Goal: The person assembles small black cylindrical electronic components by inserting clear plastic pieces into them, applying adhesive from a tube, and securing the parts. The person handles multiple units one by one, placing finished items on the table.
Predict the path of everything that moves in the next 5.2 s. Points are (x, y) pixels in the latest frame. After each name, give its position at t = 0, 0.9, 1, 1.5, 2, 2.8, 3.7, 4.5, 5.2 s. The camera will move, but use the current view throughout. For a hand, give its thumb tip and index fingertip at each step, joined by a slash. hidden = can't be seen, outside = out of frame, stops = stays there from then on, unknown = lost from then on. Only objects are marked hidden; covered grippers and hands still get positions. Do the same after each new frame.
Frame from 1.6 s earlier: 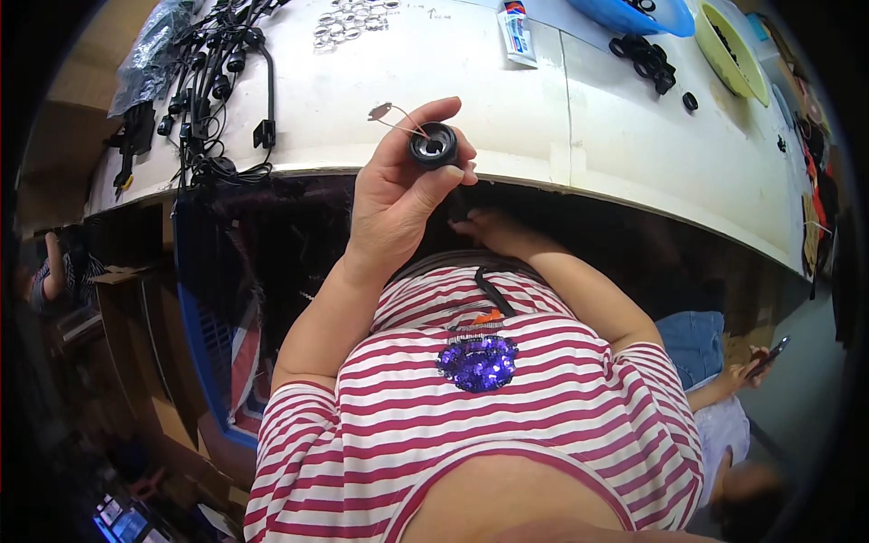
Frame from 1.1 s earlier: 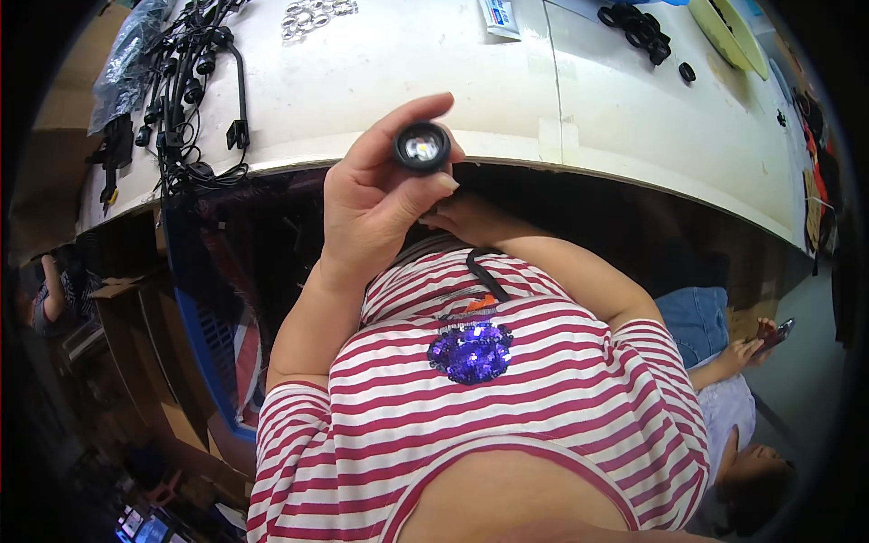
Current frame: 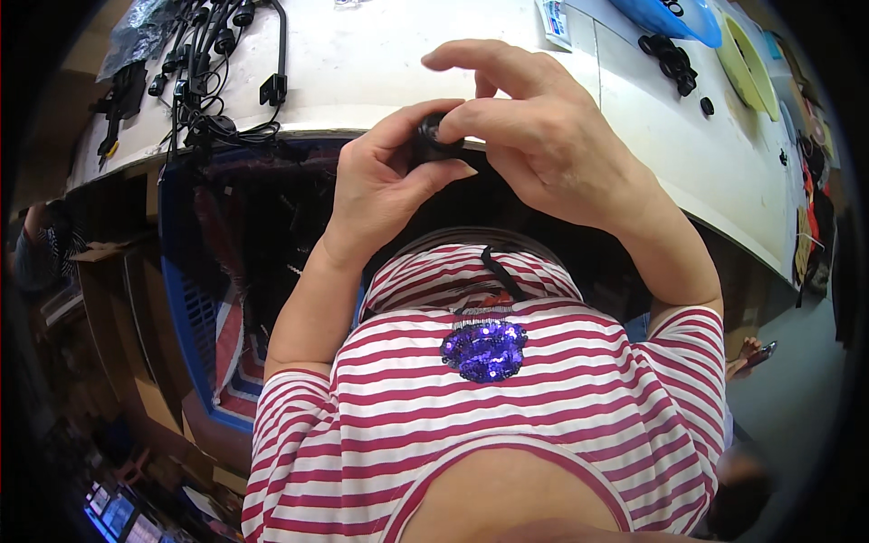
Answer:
black gooseneck clip lamp with cord: (437, 136) (381, 102) (379, 94) (310, 155) (416, 123) (479, 141) (438, 157) (531, 162) (549, 186)
clear plastic lens: hidden hidden hidden hidden outside (512, 134) (514, 147) hidden hidden
black ring cap: (706, 106) (706, 106) (706, 106) (706, 106) (706, 106) (706, 106) (620, 100) (570, 158) (574, 180)
left hand: (463, 169)/(455, 103) (338, 93)/(394, 45) (328, 86)/(384, 37) (248, 183)/(341, 81) (393, 140)/(436, 114) (524, 166)/(528, 148) (529, 187)/(528, 151) (539, 189)/(545, 168) (547, 215)/(555, 195)
right hand: (485, 136)/(465, 125) (455, 226)/(453, 217) (449, 223)/(447, 212) outside (452, 2)/outside (587, 140)/(581, 96) (626, 114)/(632, 92) (573, 185)/(567, 136) (569, 219)/(572, 161)

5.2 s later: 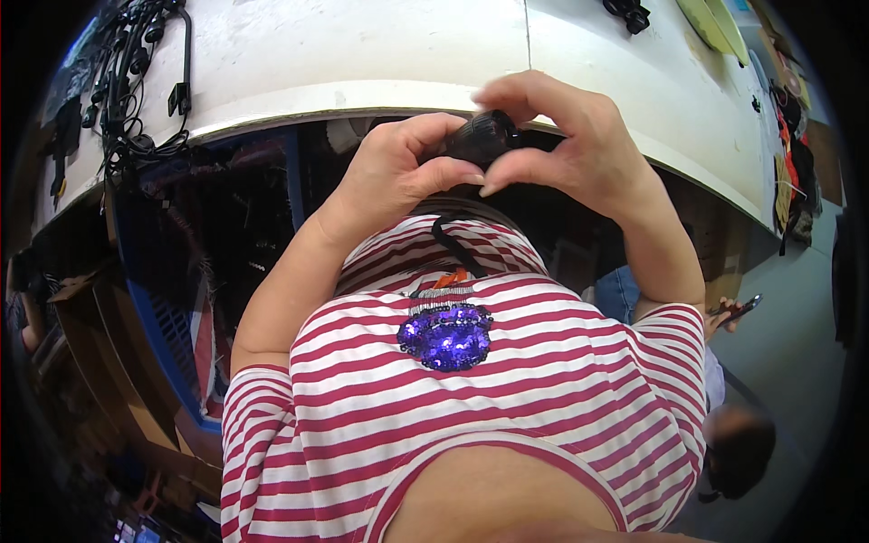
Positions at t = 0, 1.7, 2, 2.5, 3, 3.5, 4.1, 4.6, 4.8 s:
black gooseneck clip lamp with cord: (475, 141) (805, 213) (764, 147) (737, 116) (727, 115) stops
black gooseneck clip lamp with cord: hidden hidden hidden hidden (123, 97) (94, 133) (130, 102) (269, 104) (281, 96)
left hand: (470, 174)/(479, 150) (378, 55)/(406, 27) (376, 71)/(404, 42) (267, 67)/(272, 49) (129, 94)/(118, 97) (92, 106)/(98, 95) (198, 98)/(186, 88) (137, 124)/(185, 47) (149, 115)/(189, 45)

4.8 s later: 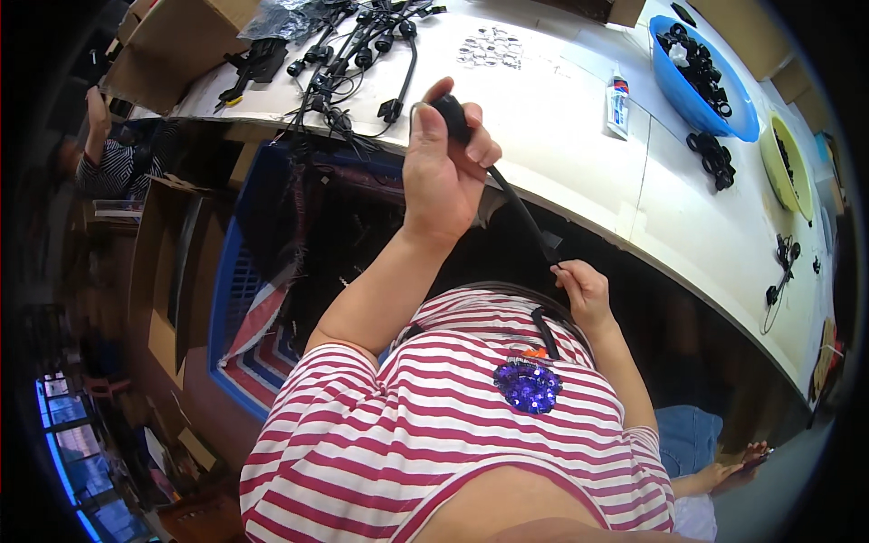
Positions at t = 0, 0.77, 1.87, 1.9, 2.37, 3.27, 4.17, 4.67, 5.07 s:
black gooseneck clip lamp with cord: (478, 155) (415, 208) (583, 290) (575, 285) (548, 281) (528, 271) (544, 253) (546, 270) (545, 254)
left hand: (416, 109)/(450, 85) (334, 221)/(357, 173) (579, 308)/(593, 281) (574, 303)/(588, 278) (554, 293)/(564, 265) (515, 269)/(517, 262) (530, 253)/(533, 254) (539, 275)/(536, 274) (537, 256)/(537, 260)
right hand: (559, 271)/(558, 267) (555, 302)/(558, 301) (647, 250)/(633, 230) (628, 248)/(613, 229) (546, 259)/(538, 243) (542, 280)/(542, 278) (557, 270)/(559, 256) (561, 276)/(563, 265) (557, 274)/(557, 269)

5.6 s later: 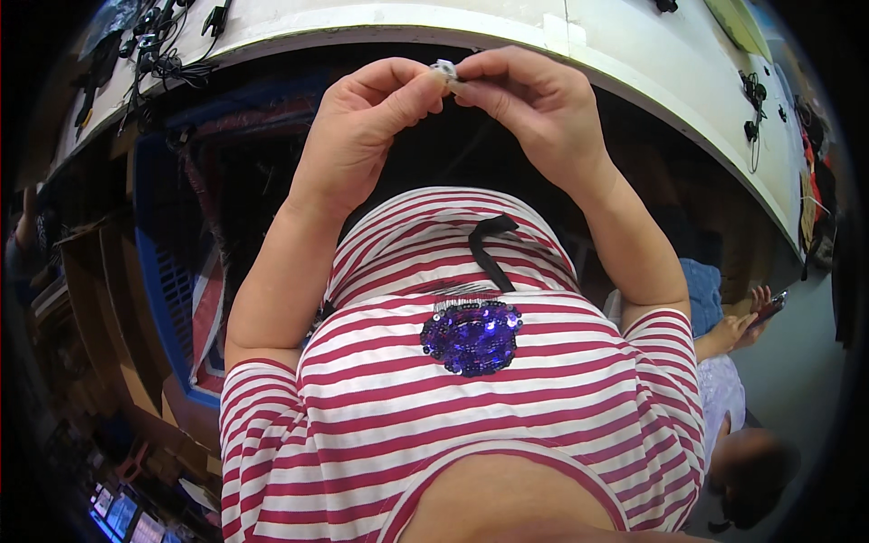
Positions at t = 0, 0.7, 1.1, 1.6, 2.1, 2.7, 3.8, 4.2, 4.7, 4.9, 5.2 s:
black gooseneck clip lamp with cord: (445, 73) (410, 87) (450, 126) (401, 82) (424, 121) (425, 128) (410, 117) (408, 119) (404, 91) (435, 87) (419, 86)
white adhesive tube: outside outside outside (521, 60) (479, 148) (483, 162) (552, 151) (510, 202) (567, 128) (556, 11) outside
left hand: (439, 98)/(442, 89) (449, 90)/(449, 90) (477, 146)/(471, 135) (442, 93)/(431, 76) (473, 137)/(468, 114) (474, 147)/(469, 128) (449, 133)/(453, 111) (442, 139)/(449, 113) (444, 120)/(447, 94) (454, 111)/(464, 74) (444, 117)/(454, 76)
right hand: (470, 89)/(461, 72) (487, 156)/(461, 152) outside (544, 13)/(535, 10) (466, 131)/(493, 131) (470, 130)/(486, 141) (512, 92)/(544, 158) (466, 136)/(467, 178) (511, 71)/(508, 124) outside outside

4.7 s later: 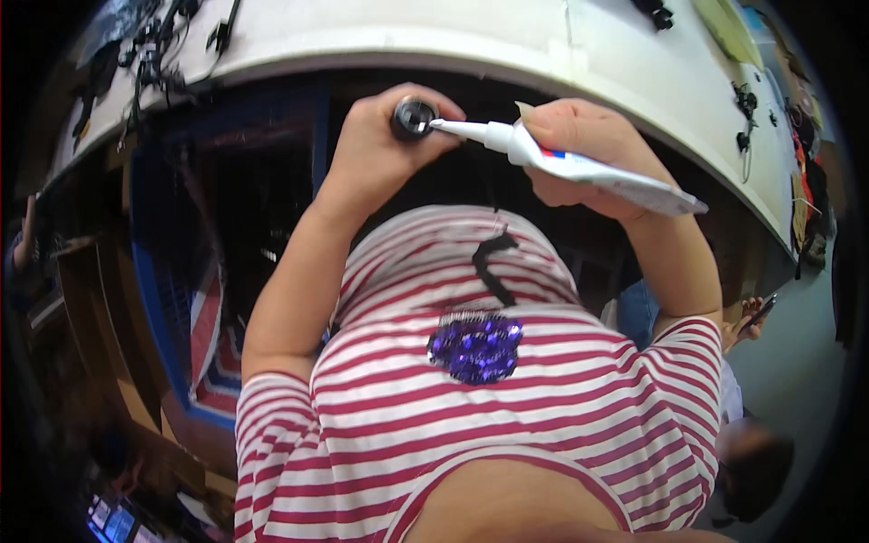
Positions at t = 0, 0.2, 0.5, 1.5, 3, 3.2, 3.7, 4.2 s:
black gooseneck clip lamp with cord: (413, 119) (446, 118) (429, 116) (411, 79) (343, 88) (339, 81) (400, 59) (452, 83)
white adhesive tube: (577, 166) (551, 47) outside outside stops
clear plastic lens: hidden hidden hidden hidden outside outside outside (466, 63)
left hand: (451, 148)/(455, 123) (465, 143)/(471, 103) (454, 148)/(462, 105) (438, 83)/(445, 33) (321, 107)/(372, 66) (314, 99)/(366, 61) (393, 74)/(424, 57) (459, 109)/(465, 88)
right hand: (524, 108)/(519, 158) outside/(547, 19) outside (447, 194)/(442, 187) outside outside (425, 6)/outside (491, 67)/(464, 45)

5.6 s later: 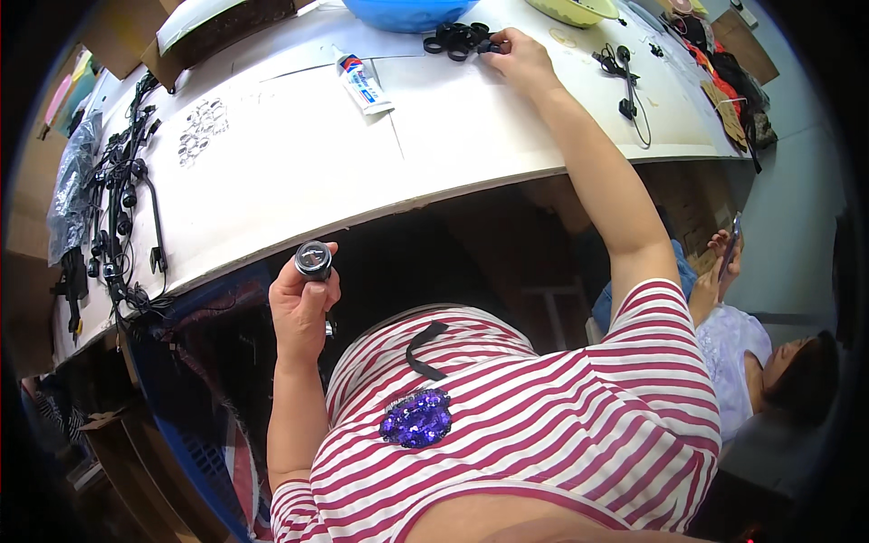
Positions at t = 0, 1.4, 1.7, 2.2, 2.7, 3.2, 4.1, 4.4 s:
black gooseneck clip lamp with cord: (314, 262) (351, 251) (358, 272) (368, 289) (367, 271) (374, 285) (370, 275) (364, 277)
clear plastic lens: (314, 255) (353, 242) hidden hidden hidden hidden hidden hidden
black ring cap: (489, 48) (368, 240) (364, 267) (384, 278) (380, 257) (389, 273) (386, 259) (379, 261)
left hand: (318, 285)/(331, 244) (353, 274)/(357, 244) (368, 295)/(367, 266) (383, 304)/(381, 276) (376, 294)/(374, 268) (383, 302)/(384, 279) (382, 290)/(376, 265) (380, 293)/(370, 271)
right hand: (481, 59)/(493, 42) (388, 250)/(347, 223) (380, 284)/(344, 255) (396, 300)/(359, 268) (399, 291)/(377, 249) (401, 294)/(370, 263) (391, 285)/(382, 249) (382, 291)/(374, 253)

